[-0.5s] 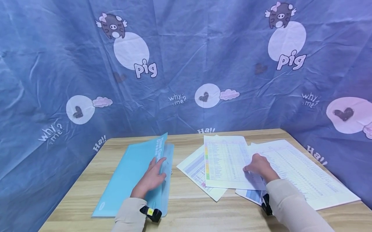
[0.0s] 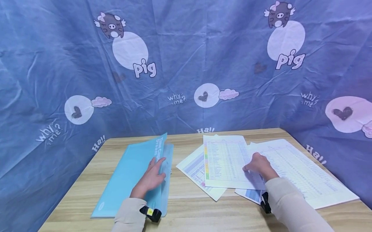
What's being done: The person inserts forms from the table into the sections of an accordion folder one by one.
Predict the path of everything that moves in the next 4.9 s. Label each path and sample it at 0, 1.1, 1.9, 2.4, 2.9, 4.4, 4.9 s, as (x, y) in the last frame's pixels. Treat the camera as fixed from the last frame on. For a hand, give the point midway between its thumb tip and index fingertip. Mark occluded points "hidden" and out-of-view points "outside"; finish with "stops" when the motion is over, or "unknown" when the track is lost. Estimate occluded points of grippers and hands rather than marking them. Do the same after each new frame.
left hand: (167, 166) (166, 166) (161, 160) (159, 158) (157, 157) (155, 154) (153, 153)
right hand: (255, 168) (255, 165) (254, 161) (254, 162) (254, 162) (253, 161) (253, 156)

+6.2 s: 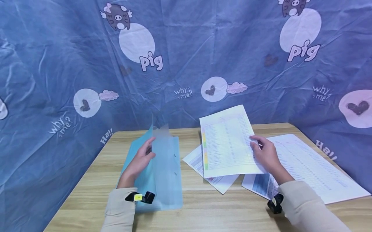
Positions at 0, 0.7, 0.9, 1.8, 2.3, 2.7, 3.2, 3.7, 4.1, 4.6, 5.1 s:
white form with yellow-green edge stripe: (229, 143) (217, 143) (214, 144) (203, 145) (197, 148) (191, 150) (185, 154) (182, 156) (181, 155) (180, 153) (175, 154)
right hand: (258, 140) (245, 139) (242, 139) (230, 139) (224, 140) (216, 142) (211, 146) (206, 145) (206, 145) (203, 143) (197, 144)

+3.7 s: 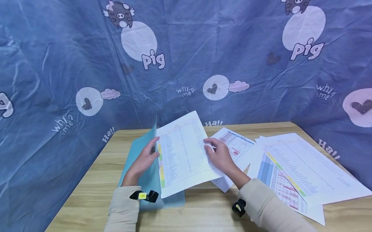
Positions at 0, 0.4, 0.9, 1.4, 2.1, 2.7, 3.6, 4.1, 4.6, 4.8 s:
white form with yellow-green edge stripe: (184, 155) (183, 153) (182, 152) (177, 152) (171, 154) (168, 155) (167, 156) stops
right hand: (209, 144) (208, 143) (205, 142) (199, 143) (190, 147) (184, 149) (181, 151) (178, 152) stops

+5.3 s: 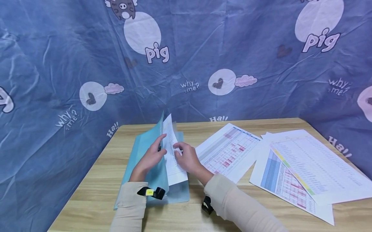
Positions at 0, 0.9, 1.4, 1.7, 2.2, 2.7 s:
right hand: (177, 149) (170, 153) (170, 155) (172, 154) (192, 148) (225, 136)

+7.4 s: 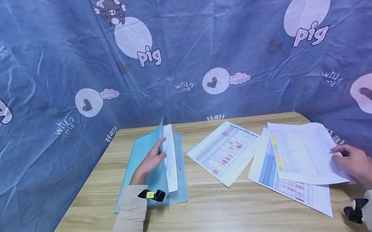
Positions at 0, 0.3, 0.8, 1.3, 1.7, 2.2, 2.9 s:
white form with yellow-green edge stripe: (306, 153) (302, 140) (288, 124) (263, 125) (250, 128) (230, 134) (210, 143)
right hand: (345, 155) (340, 141) (325, 126) (297, 124) (281, 126) (258, 129) (235, 136)

